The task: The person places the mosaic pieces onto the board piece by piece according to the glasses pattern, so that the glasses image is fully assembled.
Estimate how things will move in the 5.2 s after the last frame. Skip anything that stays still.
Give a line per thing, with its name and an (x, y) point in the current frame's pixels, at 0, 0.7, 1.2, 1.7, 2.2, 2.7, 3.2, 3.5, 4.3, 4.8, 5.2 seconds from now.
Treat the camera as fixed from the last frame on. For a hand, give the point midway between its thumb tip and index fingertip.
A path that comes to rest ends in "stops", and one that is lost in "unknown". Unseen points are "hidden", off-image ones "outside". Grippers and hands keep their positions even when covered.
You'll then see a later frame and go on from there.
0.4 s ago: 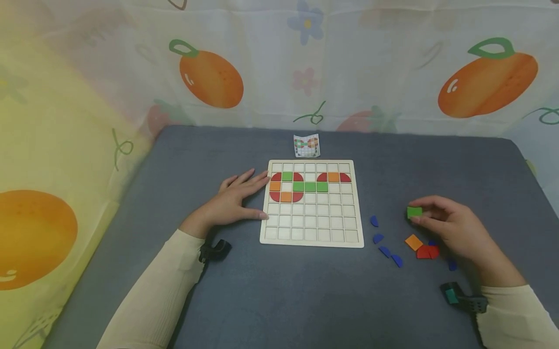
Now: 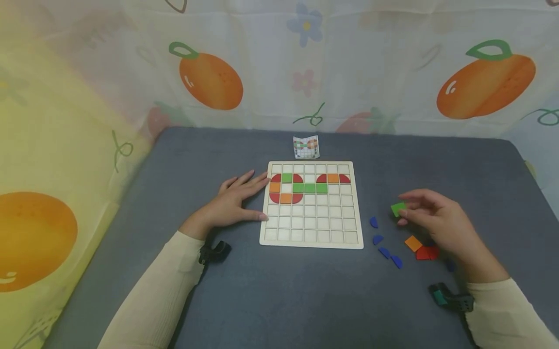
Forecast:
green square tile: (398, 209) (366, 194) (355, 187) (341, 194) (334, 198) stops
right hand: (392, 206) (360, 193) (350, 187) (335, 194) (329, 199) (330, 191) (355, 182) (379, 188) (404, 217) (401, 236) (403, 235)

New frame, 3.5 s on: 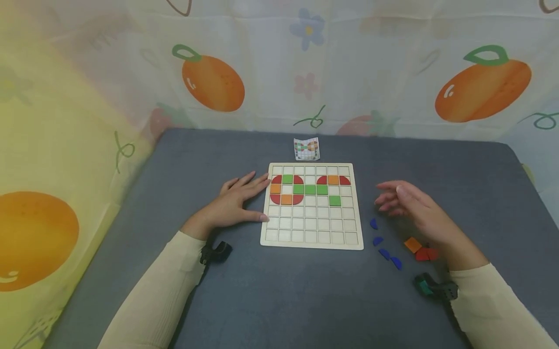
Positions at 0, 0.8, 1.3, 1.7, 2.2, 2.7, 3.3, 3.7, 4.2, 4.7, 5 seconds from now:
orange square tile: (413, 244) (413, 244) (411, 242) (413, 236) (417, 220) (411, 214) (403, 202) (382, 196) (356, 187) (348, 188) (345, 189)
right hand: (379, 189) (404, 218) (401, 237) (403, 236) (405, 221) (403, 214) (397, 204) (377, 194) (352, 187) (344, 188) (341, 187)

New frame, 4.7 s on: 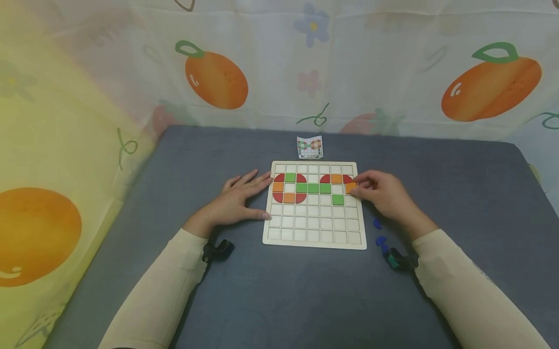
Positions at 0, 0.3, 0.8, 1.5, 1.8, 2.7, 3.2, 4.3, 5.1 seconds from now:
red quarter-circle tile: (425, 252) (425, 252) (425, 252) (425, 252) (425, 252) (424, 250) (423, 245) (415, 216) (354, 202)
right hand: (347, 187) (344, 186) (347, 179) (381, 176) (405, 183) (411, 233) (412, 245) (403, 218) (346, 206)

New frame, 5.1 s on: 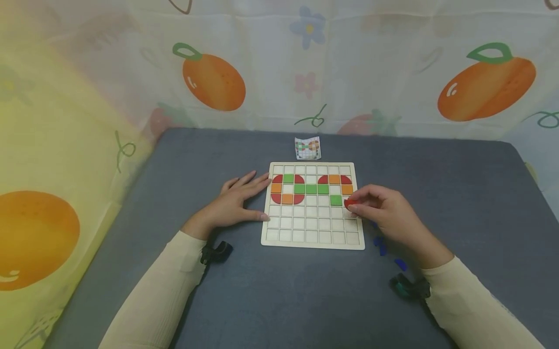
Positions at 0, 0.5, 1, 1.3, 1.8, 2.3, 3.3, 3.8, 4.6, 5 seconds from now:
red quarter-circle tile: (351, 203) (327, 196) stops
right hand: (344, 206) (323, 197) (317, 197) (317, 198) (317, 197) (326, 187) (401, 191) (431, 202) (419, 245) (418, 246)

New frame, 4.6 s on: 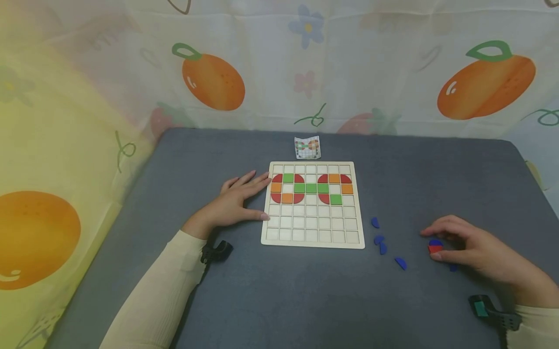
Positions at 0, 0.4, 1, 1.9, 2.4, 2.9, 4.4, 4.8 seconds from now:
red quarter-circle tile: (435, 249) (429, 244) (431, 228) (393, 205) (367, 191) (352, 195) (347, 198) (347, 198)
right hand: (419, 243) (418, 245) (419, 230) (384, 205) (361, 190) (348, 193) (356, 183) (365, 204)

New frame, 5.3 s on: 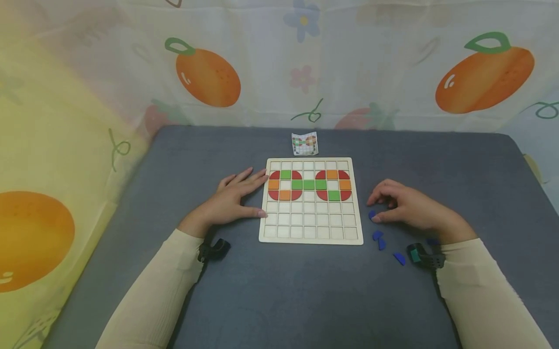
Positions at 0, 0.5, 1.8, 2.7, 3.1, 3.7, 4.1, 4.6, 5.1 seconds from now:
blue semicircle tile: (372, 214) (368, 204) (350, 189) (283, 204) (275, 205) stops
right hand: (364, 212) (360, 205) (345, 193) (278, 205) (270, 205) (268, 209) (268, 203) (289, 182) (338, 186)

